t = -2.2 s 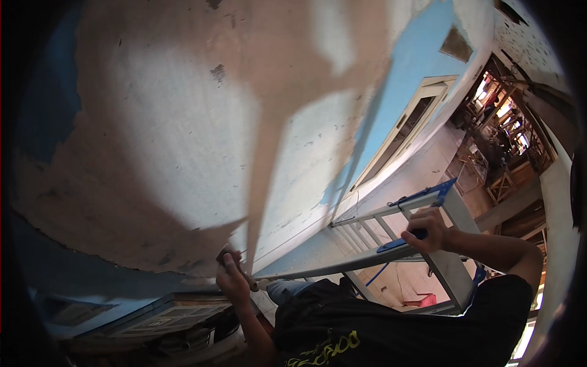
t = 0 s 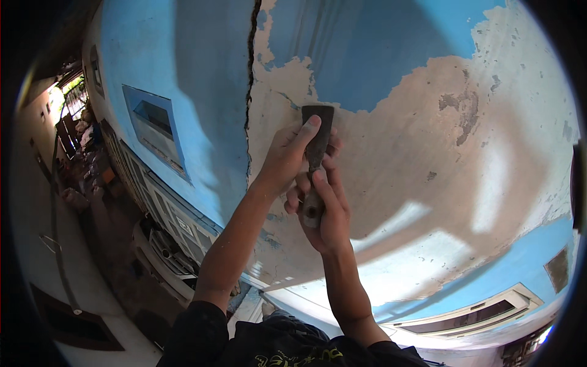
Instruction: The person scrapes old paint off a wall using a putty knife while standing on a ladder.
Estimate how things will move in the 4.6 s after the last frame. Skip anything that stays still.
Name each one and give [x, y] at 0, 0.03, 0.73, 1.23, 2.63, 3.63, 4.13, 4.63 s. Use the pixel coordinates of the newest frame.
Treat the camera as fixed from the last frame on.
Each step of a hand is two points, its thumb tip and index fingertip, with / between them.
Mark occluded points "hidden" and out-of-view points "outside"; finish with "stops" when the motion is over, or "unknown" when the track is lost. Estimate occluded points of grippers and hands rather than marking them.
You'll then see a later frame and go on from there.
metal putty knife: [315, 161] [311, 158] [298, 136] [294, 124] [331, 181] [330, 166] [334, 163] [335, 157]
left hand: [314, 115]/[328, 133] [312, 113]/[325, 132] [301, 96]/[314, 119] [296, 84]/[309, 107] [335, 149]/[341, 168] [343, 130]/[350, 152] [346, 123]/[348, 148] [348, 119]/[347, 146]
right hand: [322, 170]/[314, 149] [323, 166]/[315, 145] [309, 137]/[290, 153] [305, 123]/[289, 139] [339, 181]/[332, 160] [344, 173]/[336, 150] [348, 170]/[337, 150] [344, 166]/[332, 151]

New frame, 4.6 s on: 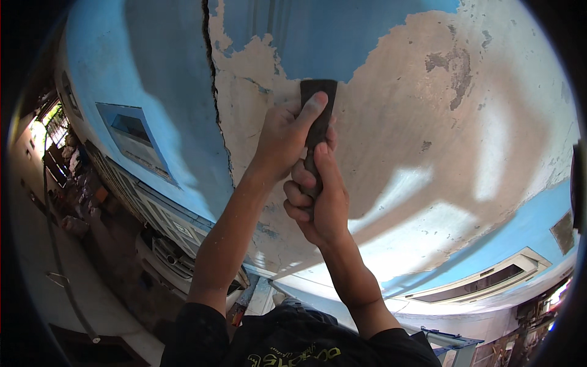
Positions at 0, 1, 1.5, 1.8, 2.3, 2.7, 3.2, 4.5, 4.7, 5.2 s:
metal putty knife: [315, 139] [312, 140] [311, 141] [308, 141] [303, 140] [302, 146] [302, 138] [304, 144] [306, 147] [311, 139]
left hand: [322, 96]/[326, 125] [321, 94]/[323, 125] [319, 95]/[321, 127] [315, 94]/[319, 126] [313, 92]/[315, 122] [308, 95]/[313, 125] [301, 87]/[310, 120] [299, 87]/[311, 116] [300, 91]/[312, 118] [309, 85]/[321, 114]
right hand: [325, 148]/[312, 133] [315, 152]/[302, 139] [315, 149]/[302, 136] [312, 149]/[299, 137] [310, 153]/[295, 140] [308, 153]/[290, 139] [309, 151]/[292, 133] [314, 147]/[294, 133] [317, 152]/[296, 140] [326, 149]/[302, 134]

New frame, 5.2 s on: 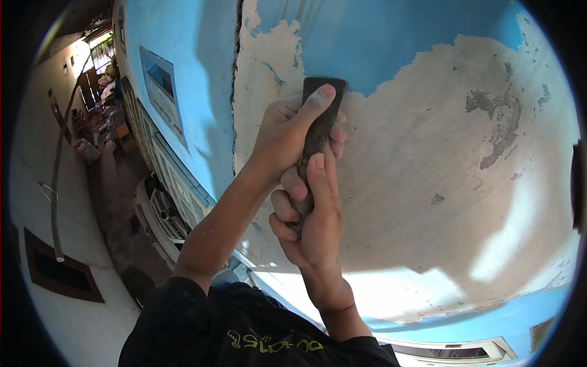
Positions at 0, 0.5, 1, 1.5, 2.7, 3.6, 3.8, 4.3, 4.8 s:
metal putty knife: [313, 148] [307, 150] [318, 164] [313, 151] [307, 144] [305, 143] [306, 132] [304, 149] [301, 116]
left hand: [327, 88]/[334, 124] [328, 96]/[332, 130] [330, 110]/[342, 146] [328, 104]/[336, 138] [327, 93]/[330, 127] [326, 89]/[329, 127] [328, 86]/[328, 120] [320, 91]/[323, 127] [317, 70]/[323, 105]
right hand: [323, 164]/[307, 139] [312, 162]/[301, 137] [328, 179]/[321, 150] [320, 169]/[320, 137] [304, 157]/[298, 139] [302, 157]/[317, 132] [300, 149]/[312, 126] [296, 156]/[316, 132] [296, 139]/[315, 118]

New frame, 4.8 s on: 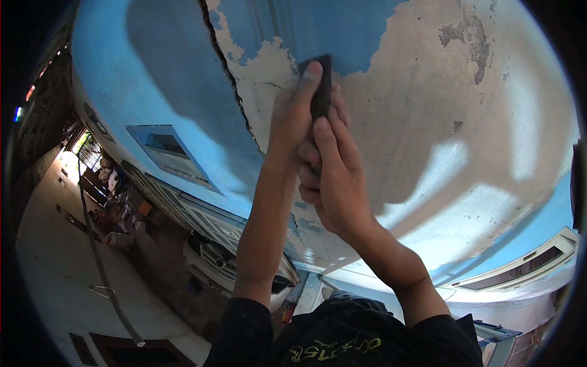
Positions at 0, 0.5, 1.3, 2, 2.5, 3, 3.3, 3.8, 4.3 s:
metal putty knife: [319, 112] [323, 127] [310, 127] [304, 118] [283, 91] [282, 98] [282, 89] [284, 102] [270, 153]
left hand: [314, 69]/[332, 95] [322, 81]/[333, 106] [303, 74]/[319, 101] [301, 67]/[316, 93] [270, 42]/[292, 65] [276, 79]/[307, 92] [273, 66]/[306, 73] [270, 68]/[305, 83] [263, 122]/[287, 137]
right hand: [327, 132]/[329, 109] [322, 138]/[325, 113] [309, 136]/[311, 111] [303, 123]/[303, 100] [282, 99]/[283, 78] [290, 98]/[284, 77] [290, 93]/[288, 68] [283, 101]/[277, 77] [348, 165]/[365, 129]

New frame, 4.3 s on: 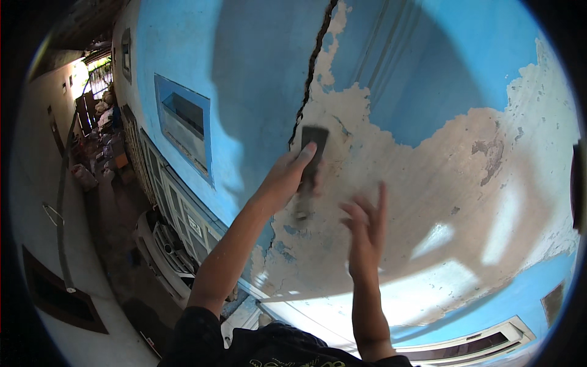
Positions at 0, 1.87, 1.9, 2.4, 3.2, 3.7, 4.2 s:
metal putty knife: [308, 172] [324, 111] [324, 111] [327, 110] [328, 100] [328, 89] [325, 79]
left hand: [319, 144]/[326, 165] [330, 124]/[322, 94] [330, 124]/[324, 92] [333, 120]/[321, 92] [338, 103]/[324, 75] [337, 99]/[322, 73] [335, 87]/[321, 64]
right hand: [368, 210]/[389, 188] [415, 274]/[442, 285] [414, 274]/[441, 285] [406, 278]/[439, 291] [418, 273]/[449, 277] unknown

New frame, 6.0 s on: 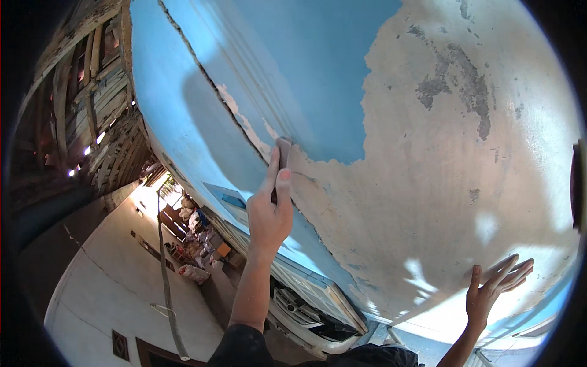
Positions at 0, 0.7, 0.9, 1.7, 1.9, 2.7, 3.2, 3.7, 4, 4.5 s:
metal putty knife: [280, 168] [254, 148] [259, 148] hidden hidden [337, 317] [344, 313] [325, 269] [327, 235] [310, 190]
left hand: [278, 165]/[267, 149] [262, 152]/[253, 136] [267, 151]/[256, 136] [330, 294]/[330, 298] [320, 355]/[320, 352] [338, 316]/[343, 315] [337, 304]/[352, 306] [314, 251]/[341, 250] [301, 210]/[338, 208] [284, 165]/[318, 161]

